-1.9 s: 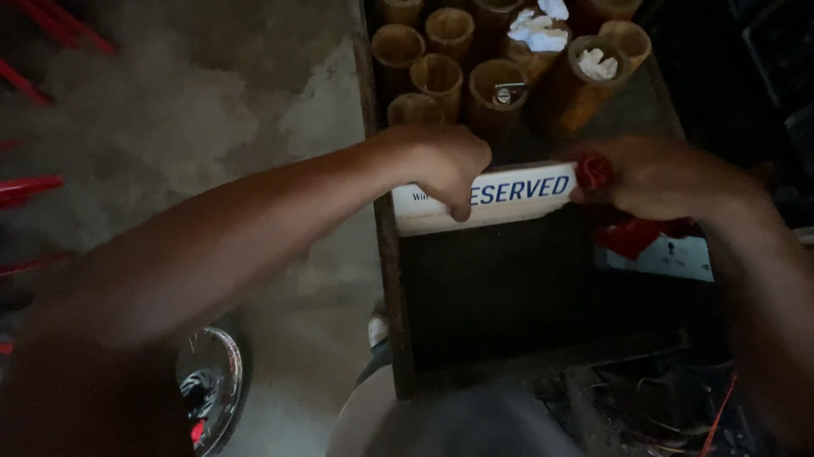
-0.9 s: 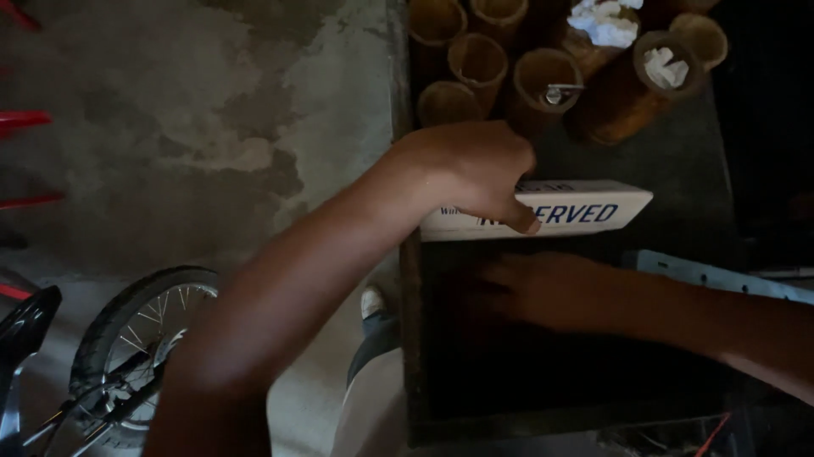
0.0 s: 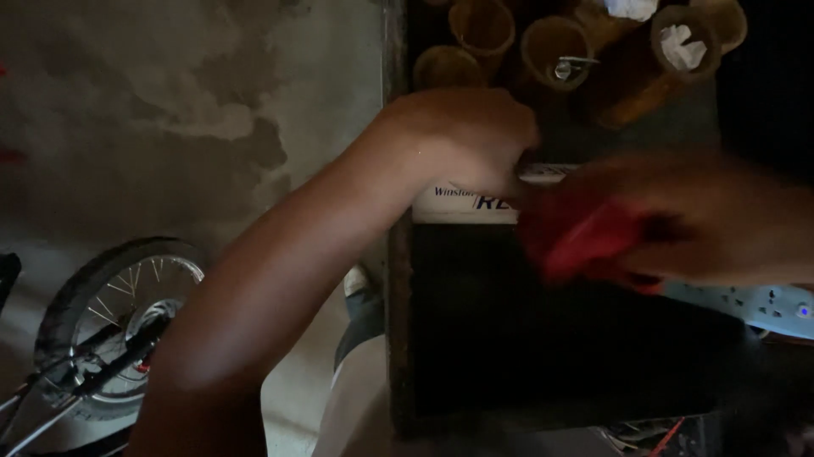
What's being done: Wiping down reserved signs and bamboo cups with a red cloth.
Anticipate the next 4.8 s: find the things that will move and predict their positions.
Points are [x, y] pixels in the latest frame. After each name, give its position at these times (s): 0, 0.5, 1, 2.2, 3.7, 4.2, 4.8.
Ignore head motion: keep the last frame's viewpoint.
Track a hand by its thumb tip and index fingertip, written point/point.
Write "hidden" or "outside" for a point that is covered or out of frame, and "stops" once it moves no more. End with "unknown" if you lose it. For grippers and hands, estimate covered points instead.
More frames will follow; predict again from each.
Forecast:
white RESERVED sign: [509, 199] [535, 196] [524, 191] [524, 192] [531, 198] [540, 193] [536, 201]
red cloth: [582, 239] [437, 262] [503, 255] [621, 286] [557, 288] [611, 283] [653, 165]
left hand: [525, 202]/[507, 169] [517, 210]/[536, 173] [489, 201]/[540, 157] [489, 204]/[540, 162] [501, 203]/[527, 171] [495, 209]/[516, 180] [496, 210]/[522, 164]
right hand: [580, 275]/[534, 234] [482, 289]/[446, 276] [523, 285]/[497, 276] [622, 328]/[599, 313] [492, 296]/[474, 276] [605, 294]/[587, 260] [650, 214]/[633, 133]

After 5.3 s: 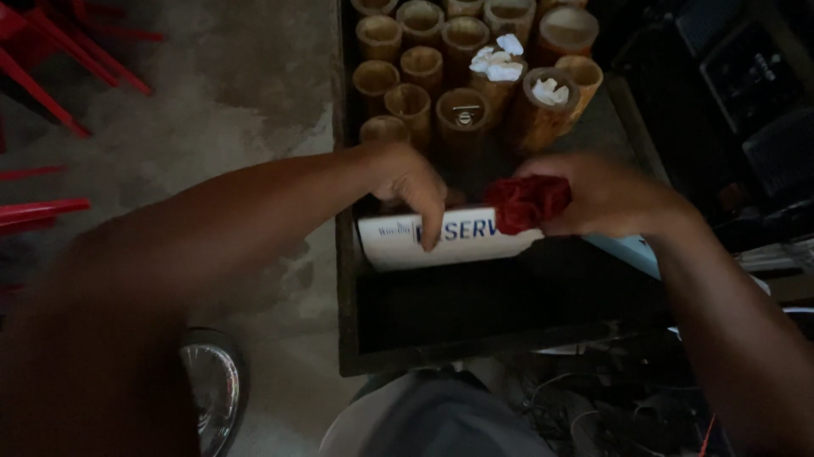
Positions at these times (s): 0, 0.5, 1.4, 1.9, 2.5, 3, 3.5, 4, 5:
white RESERVED sign: [452, 237] [452, 311] [454, 303] stops
red cloth: [527, 203] [549, 283] [451, 213] [416, 242] [459, 222] [485, 222] [451, 282] [393, 254] [423, 215]
bamboo cup: [384, 132] [384, 132] [372, 121] [364, 136] [367, 136] [366, 122] [362, 128] [364, 132] [373, 127]
left hand: [429, 250]/[434, 243] [495, 309]/[484, 294] [385, 140]/[381, 143] [369, 154]/[369, 163] [371, 161]/[385, 146] [370, 166]/[372, 158] [366, 177]/[367, 150] [368, 169]/[370, 153] [384, 156]/[378, 140]
right hand: [537, 239]/[511, 186] [567, 312]/[528, 259] [473, 244]/[450, 209] [442, 257]/[417, 251] [487, 236]/[468, 227] [480, 235]/[465, 234] [454, 290]/[438, 295] [425, 279]/[408, 275] [459, 216]/[440, 212]

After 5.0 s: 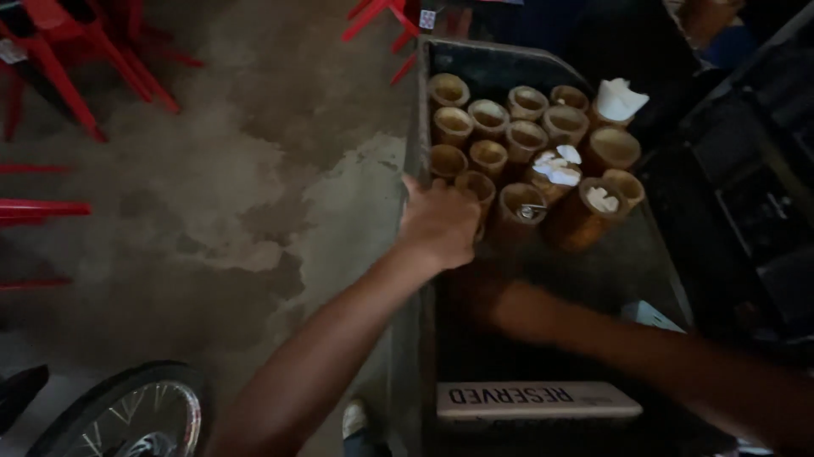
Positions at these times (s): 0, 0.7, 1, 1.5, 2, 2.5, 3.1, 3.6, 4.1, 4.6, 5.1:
red cloth: [471, 294] [594, 174] [563, 168] [556, 170] [550, 189] [560, 168] [590, 169] [546, 187] [521, 197] [651, 172] [576, 170]
bamboo cup: [445, 209] [531, 205] [511, 192] [505, 202] [509, 210] [506, 200] [527, 200] [506, 172] [495, 171] [537, 216] [519, 193]
left hand: [457, 241]/[451, 224] [538, 108]/[562, 122] [512, 112]/[540, 127] [510, 126]/[511, 133] [541, 128]/[519, 141] [487, 110]/[483, 109] [496, 110]/[551, 140] [495, 107]/[521, 145] [459, 111]/[520, 131] [545, 141]/[575, 186] [527, 131]/[562, 150]
right hand: [509, 303]/[488, 295] [578, 203]/[597, 163] [543, 206]/[556, 168] [558, 183]/[565, 150] [503, 245]/[554, 163] [535, 211]/[536, 171] [582, 222]/[596, 164] [544, 218]/[576, 170] [527, 244]/[530, 203] [622, 158]/[616, 173] [561, 204]/[581, 167]

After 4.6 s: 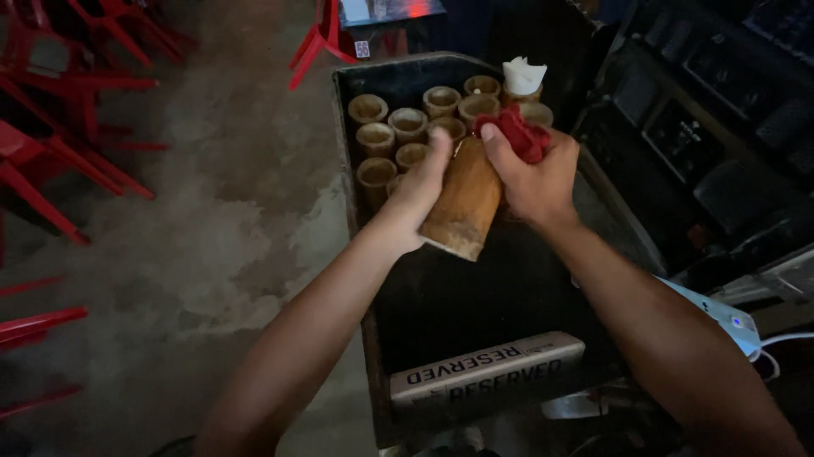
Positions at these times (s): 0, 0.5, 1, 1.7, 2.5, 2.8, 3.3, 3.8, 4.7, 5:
red cloth: [518, 132] [453, 148] [495, 219] [522, 169] [516, 170] [527, 160] [535, 154] [450, 162] [488, 166] [445, 200]
bamboo cup: [463, 199] [441, 183] [422, 150] [428, 158] [418, 344] stops
bamboo cup: hidden hidden hidden [400, 216] [400, 216] [415, 212] [424, 209] [454, 205] [459, 199] [437, 245]
left hand: [431, 131]/[479, 163] [415, 127]/[457, 135] [388, 123]/[438, 127] [439, 155]/[410, 113] [393, 350]/[431, 314] [408, 213]/[412, 204] [419, 214]/[427, 177] [421, 116]/[463, 137] [423, 131]/[451, 156] [411, 160]/[454, 177]
right hand: [488, 127]/[494, 141] [451, 180]/[456, 144] [471, 241]/[474, 208] [490, 184]/[508, 152] [501, 179]/[528, 138] [540, 129]/[527, 123] [550, 121]/[544, 114] [464, 169]/[466, 132] [498, 156]/[482, 164] [458, 236]/[467, 181]

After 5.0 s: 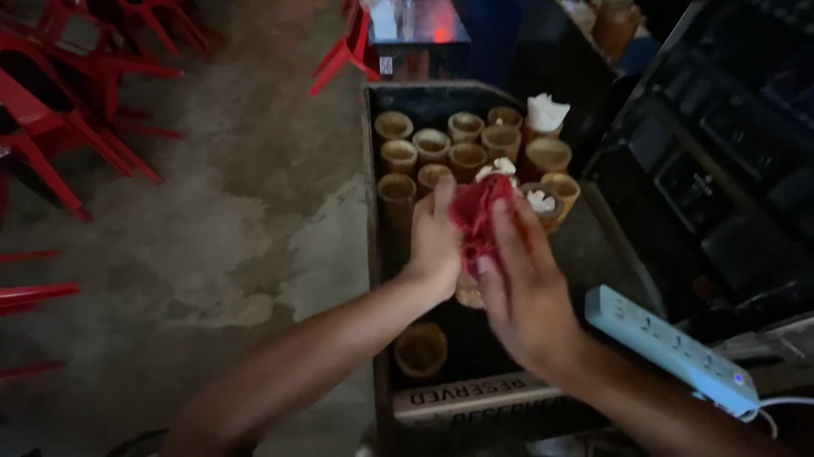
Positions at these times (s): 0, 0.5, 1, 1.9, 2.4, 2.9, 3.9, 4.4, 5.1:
red cloth: [481, 218] [524, 225] [498, 228] [545, 237] [516, 197] [496, 185] [503, 222] [510, 253] [425, 212]
bamboo cup: [469, 260] [489, 267] [466, 265] [492, 266] [494, 271] [478, 265] [465, 226] [497, 227] [461, 183]
left hand: [445, 177]/[484, 197] [454, 195]/[491, 207] [431, 194]/[464, 199] [450, 185]/[482, 202] [452, 196]/[480, 200] [445, 197]/[470, 200] [422, 172]/[434, 180] [469, 197]/[488, 195] [442, 203]/[468, 181]
right hand: [489, 254]/[504, 204] [523, 239]/[515, 218] [497, 242]/[500, 217] [521, 249]/[528, 226] [527, 212]/[515, 211] [499, 236]/[515, 198] [465, 224]/[476, 198] [530, 176]/[520, 171] [423, 250]/[437, 218]

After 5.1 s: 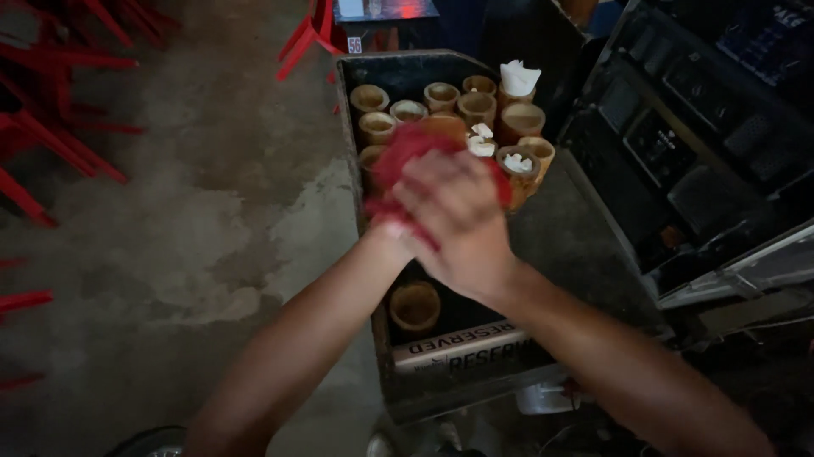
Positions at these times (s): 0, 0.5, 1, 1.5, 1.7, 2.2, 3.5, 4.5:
red cloth: [413, 165] [538, 160] [508, 201] [502, 176] [508, 189] [510, 191] [528, 167] [460, 132]
bamboo cup: [443, 146] [489, 203] [475, 185] [487, 237] [471, 288] [457, 293] stops
bamboo cup: [371, 165] [371, 165] [371, 165] [371, 165] [371, 165] [371, 165] [388, 166] [446, 188]
left hand: [425, 168]/[448, 146] [497, 192]/[501, 160] [489, 220]/[481, 156] [485, 259]/[499, 181] [463, 307]/[489, 265] [460, 311]/[467, 274] [398, 176]/[409, 122] [453, 116]/[447, 124]
right hand: [413, 201]/[425, 170] [576, 106]/[552, 105] [544, 131]/[509, 126] [511, 139]/[510, 155] [513, 140]/[514, 154] [517, 141]/[518, 159] [566, 119]/[548, 140] [479, 125]/[476, 118]

